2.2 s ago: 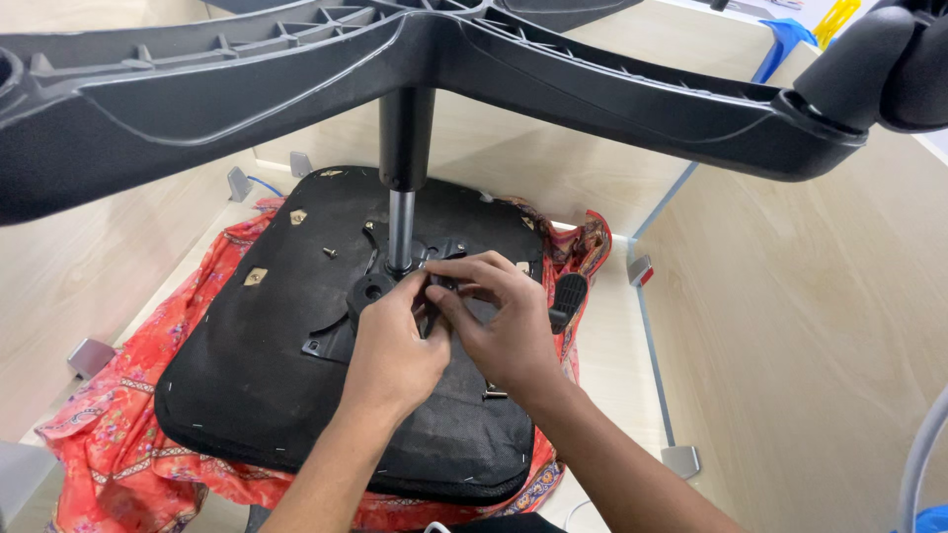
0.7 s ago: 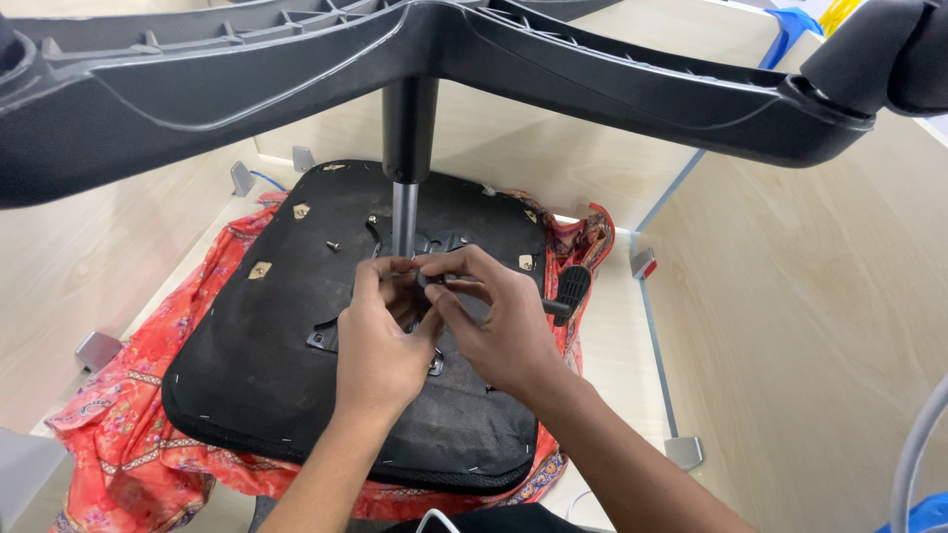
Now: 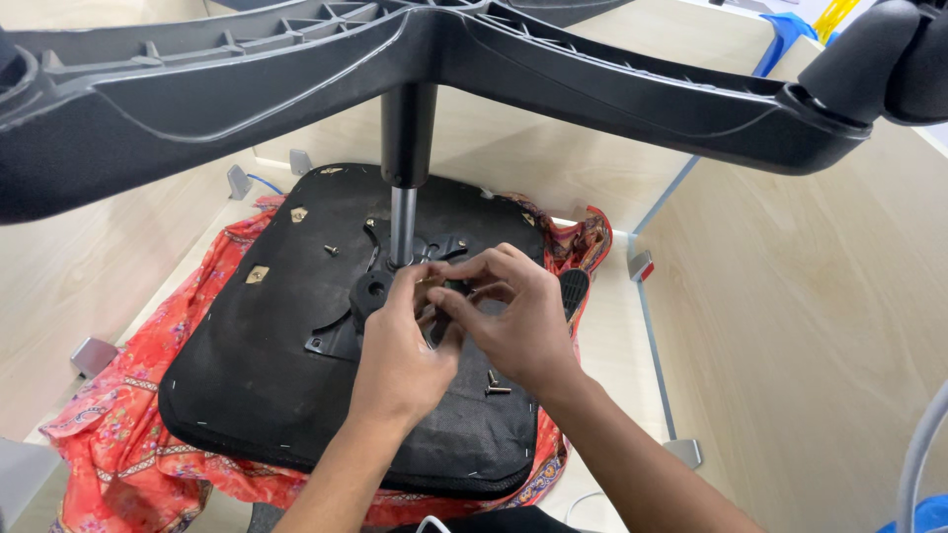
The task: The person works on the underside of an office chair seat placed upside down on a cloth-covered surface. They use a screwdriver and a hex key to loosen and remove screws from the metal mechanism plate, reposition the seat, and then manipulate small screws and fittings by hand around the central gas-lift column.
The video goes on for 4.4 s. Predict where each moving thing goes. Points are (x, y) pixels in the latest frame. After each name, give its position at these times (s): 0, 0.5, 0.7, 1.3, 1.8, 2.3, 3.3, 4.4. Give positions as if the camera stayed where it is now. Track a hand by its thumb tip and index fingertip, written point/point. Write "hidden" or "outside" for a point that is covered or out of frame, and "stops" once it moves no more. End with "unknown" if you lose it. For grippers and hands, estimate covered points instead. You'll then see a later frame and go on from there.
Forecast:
black-handled screwdriver: (441, 311) (440, 293) (440, 294) (433, 294) (431, 301) (431, 299) (442, 307) (440, 294)
left hand: (461, 315)/(441, 266) (447, 309)/(427, 261) (449, 308)/(431, 266) (449, 304)/(418, 239) (452, 308)/(430, 279) (451, 303)/(421, 269) (462, 312)/(441, 270) (448, 308)/(434, 265)
right hand: (436, 297)/(445, 278) (431, 295)/(434, 264) (422, 296)/(442, 270) (433, 285)/(441, 264) (423, 291)/(433, 276) (429, 289)/(425, 265) (438, 296)/(448, 275) (426, 294)/(449, 277)

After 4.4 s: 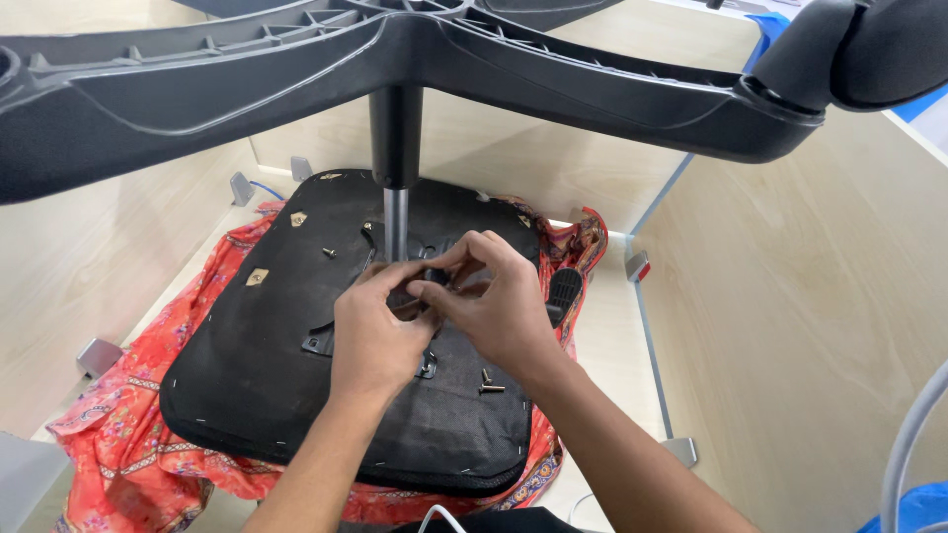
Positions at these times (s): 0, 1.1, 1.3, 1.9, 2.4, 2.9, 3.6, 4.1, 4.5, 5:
left hand: (441, 304)/(426, 262) (444, 298)/(431, 251) (438, 297)/(417, 237) (449, 300)/(428, 258) (441, 295)/(423, 236) (446, 300)/(423, 235) (452, 305)/(437, 262) (451, 296)/(433, 265) (448, 299)/(418, 238) (451, 299)/(429, 236)
right hand: (419, 290)/(441, 273) (425, 280)/(436, 267) (426, 283)/(421, 262) (429, 276)/(437, 267) (432, 285)/(434, 265) (431, 277)/(431, 266) (418, 290)/(451, 274) (423, 289)/(448, 275) (427, 282)/(444, 268) (427, 283)/(445, 266)

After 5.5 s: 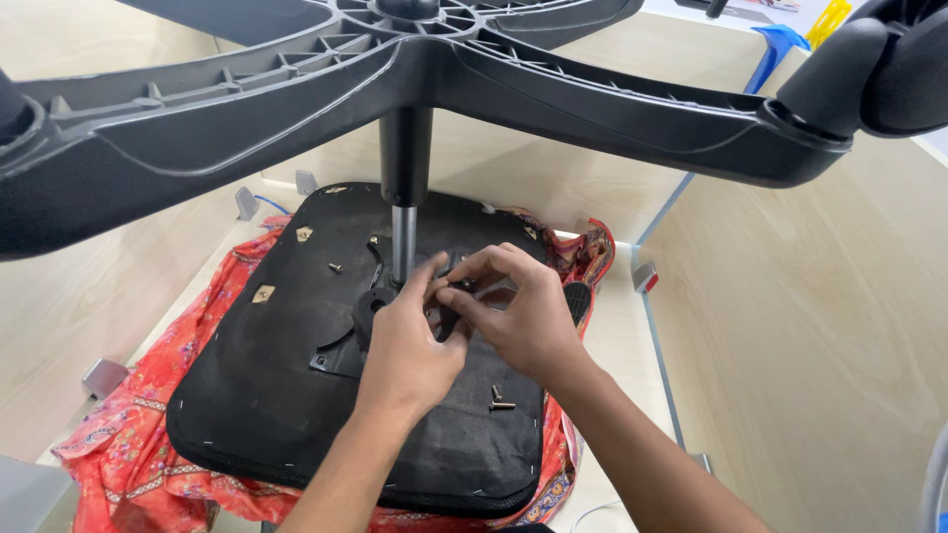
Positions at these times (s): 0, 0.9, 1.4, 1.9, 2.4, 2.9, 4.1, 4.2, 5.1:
left hand: (467, 315)/(439, 257) (463, 321)/(435, 275) (461, 312)/(445, 280) (459, 314)/(436, 266) (454, 315)/(427, 268) (458, 318)/(434, 267) (449, 323)/(428, 298) (454, 323)/(432, 298) (457, 316)/(434, 273)
right hand: (443, 298)/(454, 281) (440, 299)/(457, 281) (438, 299)/(446, 281) (430, 296)/(456, 280) (428, 295)/(434, 268) (435, 296)/(441, 280) (425, 310)/(455, 289) (423, 314)/(462, 294) (424, 303)/(437, 280)

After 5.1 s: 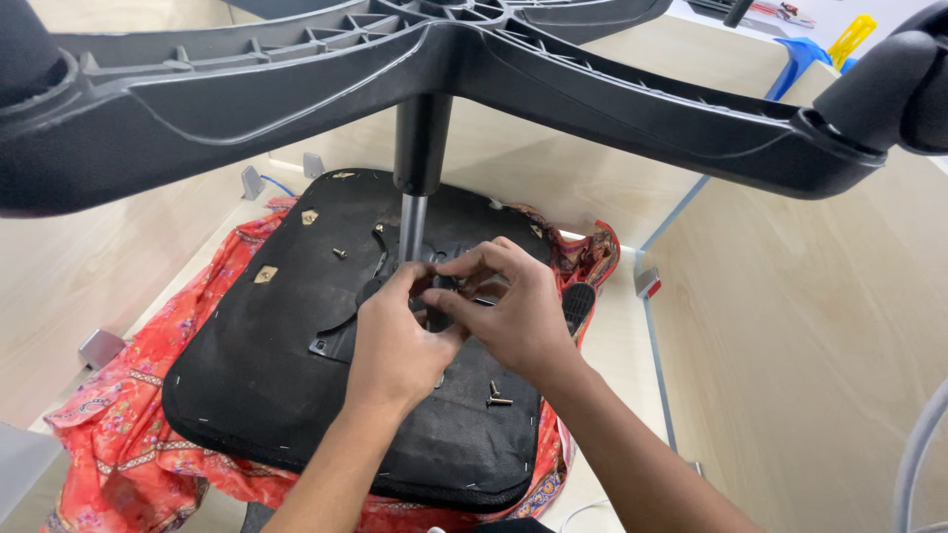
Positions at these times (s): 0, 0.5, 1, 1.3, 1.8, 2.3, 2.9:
left hand: (462, 314)/(440, 270) (457, 312)/(415, 234) (466, 325)/(452, 290) (458, 308)/(427, 261) (465, 316)/(435, 293) (465, 317)/(451, 275) (463, 315)/(445, 281)
right hand: (429, 300)/(443, 277) (432, 302)/(440, 275) (437, 295)/(442, 286) (437, 296)/(435, 281) (431, 305)/(464, 287) (438, 296)/(456, 285) (440, 301)/(461, 291)

